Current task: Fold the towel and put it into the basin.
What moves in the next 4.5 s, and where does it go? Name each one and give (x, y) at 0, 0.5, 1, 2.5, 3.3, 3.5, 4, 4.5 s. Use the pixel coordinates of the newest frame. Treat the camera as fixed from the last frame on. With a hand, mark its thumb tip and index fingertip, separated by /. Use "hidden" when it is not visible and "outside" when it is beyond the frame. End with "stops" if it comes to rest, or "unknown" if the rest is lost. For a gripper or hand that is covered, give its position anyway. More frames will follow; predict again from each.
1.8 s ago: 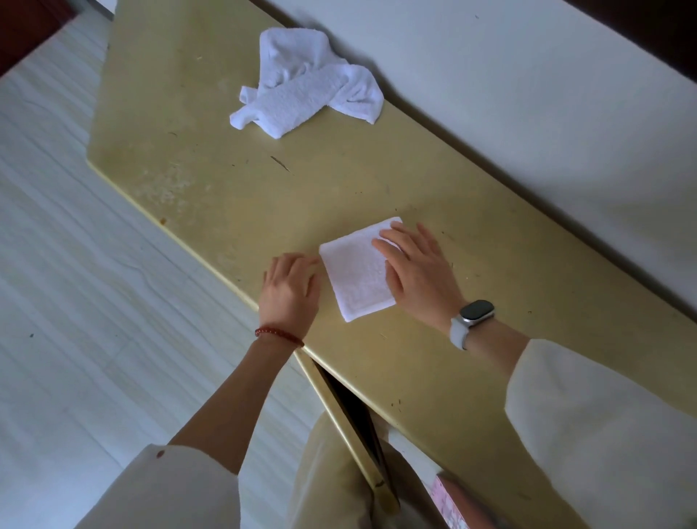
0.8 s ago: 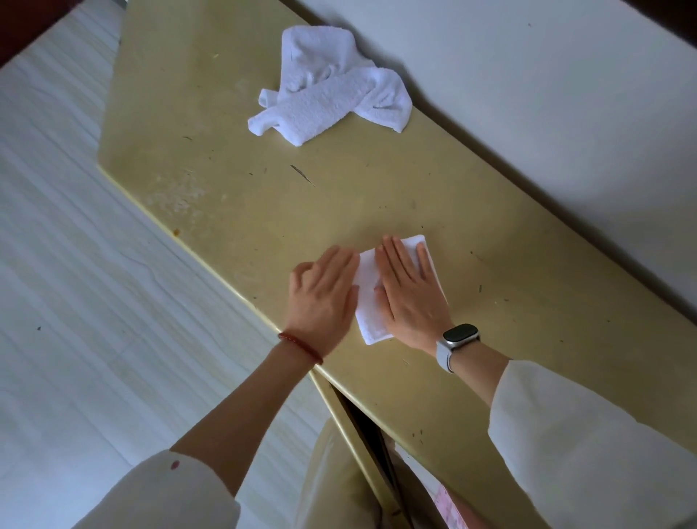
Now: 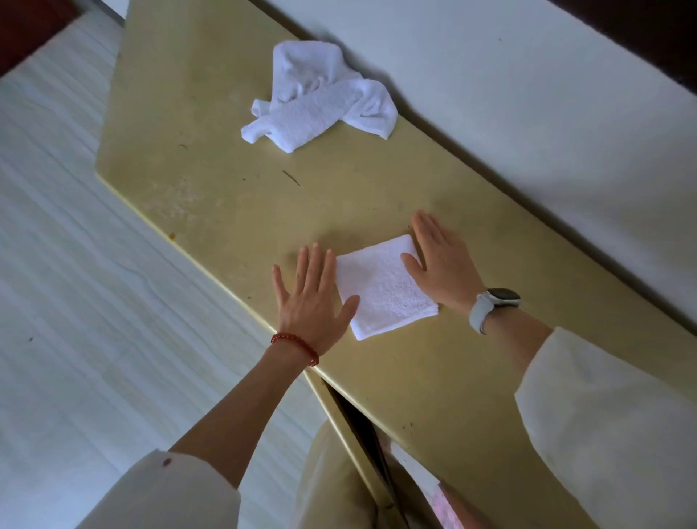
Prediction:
white towel: (383, 286) (380, 285) (381, 288) (132, 370) hidden hidden hidden hidden
left hand: (355, 296)/(327, 251) (368, 330)/(362, 321) (359, 328)/(356, 335) (86, 341)/(103, 318) unknown
right hand: (406, 249)/(418, 213) (428, 286)/(430, 278) (432, 302)/(427, 297) (223, 263)/(211, 241) outside unknown

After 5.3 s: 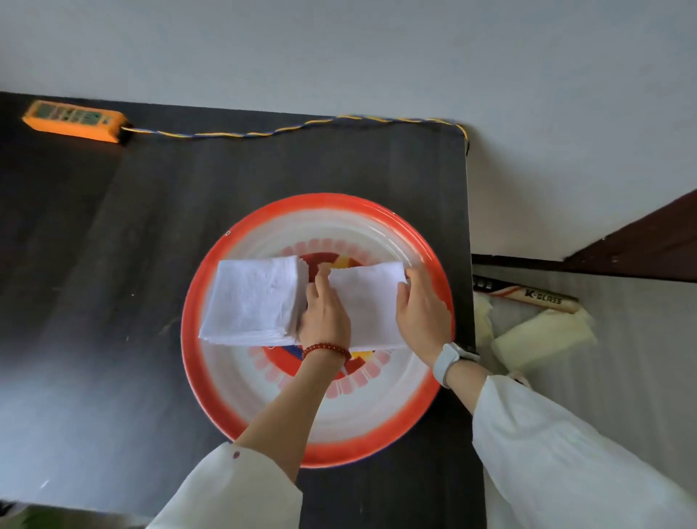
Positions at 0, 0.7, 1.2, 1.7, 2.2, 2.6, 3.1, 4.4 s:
white towel: (368, 305) (368, 304) (372, 306) (401, 363) hidden hidden hidden hidden
left hand: (326, 285)/(325, 265) (353, 308)/(344, 276) (366, 305)/(354, 271) outside unknown
right hand: (402, 281)/(405, 267) (384, 324)/(387, 285) (384, 303)/(391, 271) outside unknown

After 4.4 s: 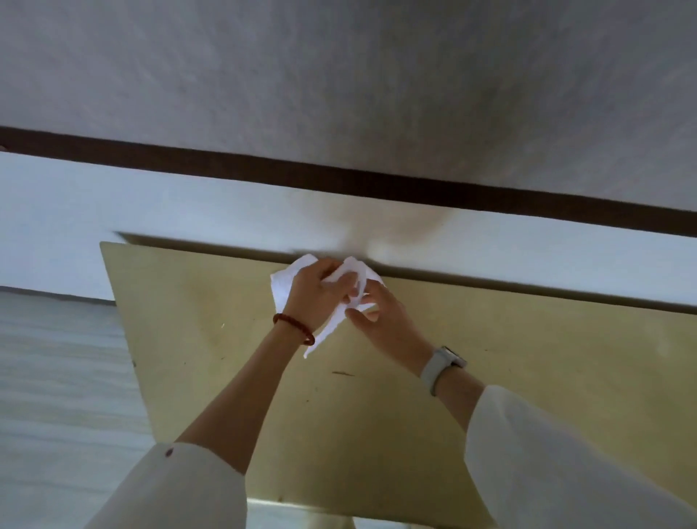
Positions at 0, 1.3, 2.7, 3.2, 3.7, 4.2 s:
white towel: (341, 292) (391, 348) (412, 405) (416, 408) (412, 405) (421, 436)
left hand: (353, 273)/(352, 281) (318, 435)/(316, 406) (347, 401)/(346, 403) (384, 407)/(370, 390) (396, 436)/(369, 411) (355, 425)/(330, 402)
right hand: (348, 307)/(349, 286) (520, 327)/(489, 304) (461, 345)/(457, 350) (450, 380)/(433, 363) (445, 381)/(430, 358) (487, 428)/(490, 426)

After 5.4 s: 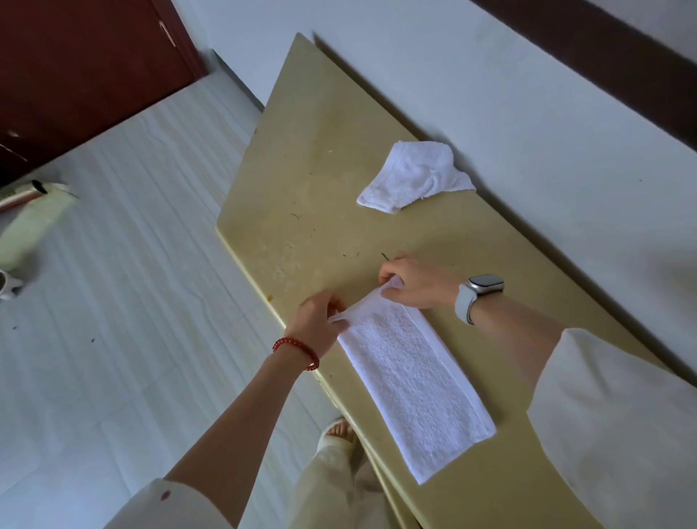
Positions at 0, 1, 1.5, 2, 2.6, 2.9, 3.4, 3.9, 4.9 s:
white towel: (412, 376) (411, 379) (411, 381) (373, 259) (355, 281) (373, 342) (370, 310) (368, 302) (364, 300)
left hand: (342, 320)/(342, 312) (329, 306)/(329, 309) (336, 310)/(330, 311) (326, 207)/(318, 204) (341, 346)/(339, 355) (361, 422)/(366, 428) (329, 283)/(331, 275) (324, 271)/(326, 269) (332, 316)/(317, 303)
right hand: (386, 287)/(385, 288) (390, 276)/(386, 280) (385, 277)/(388, 281) (416, 174)/(410, 175) (423, 331)/(410, 323) (444, 417)/(431, 413) (411, 280)/(402, 268) (397, 259)/(392, 256) (395, 259)/(393, 256)

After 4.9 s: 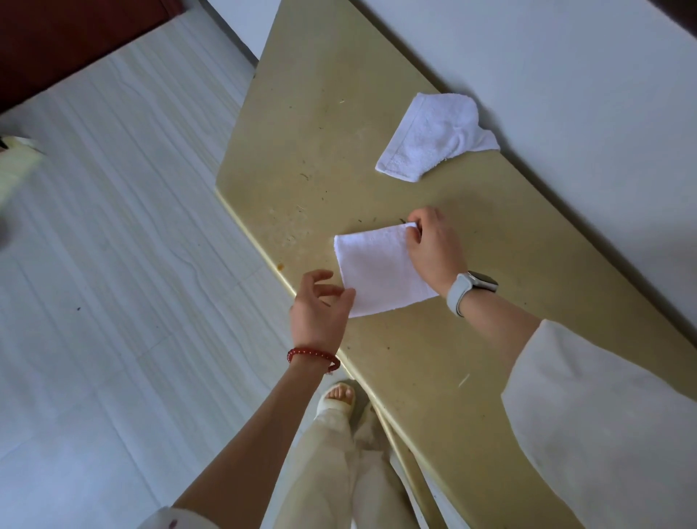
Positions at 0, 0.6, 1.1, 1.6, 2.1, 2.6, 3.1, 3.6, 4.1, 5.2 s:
white towel: (383, 269) (390, 274) (396, 271) (403, 275) (391, 271) (393, 275) (393, 279) (370, 291) outside hidden
left hand: (351, 287)/(334, 273) (366, 282)/(361, 257) (384, 280)/(383, 239) (387, 274)/(384, 238) (368, 272)/(362, 246) (361, 273)/(344, 247) (356, 252)/(350, 233) (322, 286)/(332, 276) outside unknown
right hand: (416, 225)/(413, 223) (417, 222)/(419, 208) (449, 260)/(442, 235) (449, 280)/(443, 239) (407, 264)/(399, 246) (416, 262)/(413, 229) (404, 248)/(407, 225) (391, 269)/(391, 259) outside unknown

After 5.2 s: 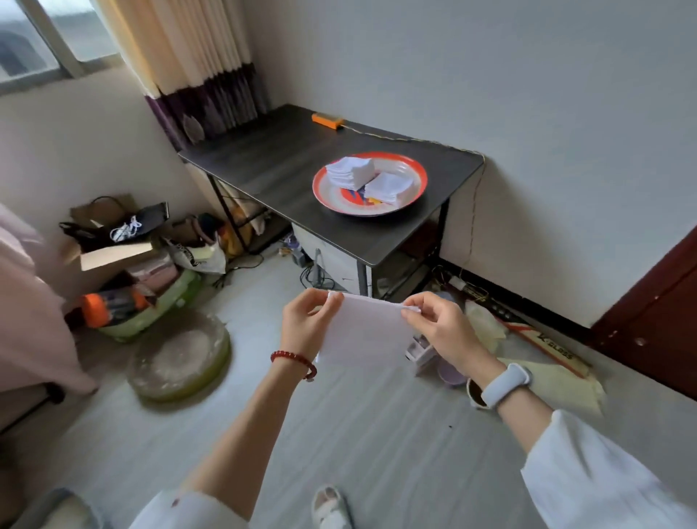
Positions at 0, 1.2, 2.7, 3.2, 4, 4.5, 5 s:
white towel: (363, 333) (377, 151) (376, 148) hidden hidden hidden hidden
left hand: (339, 293)/(338, 306) (372, 160)/(375, 162) (442, 137)/(451, 140) outside unknown
right hand: (401, 310)/(401, 313) (400, 164)/(402, 167) (462, 156)/(465, 158) outside unknown

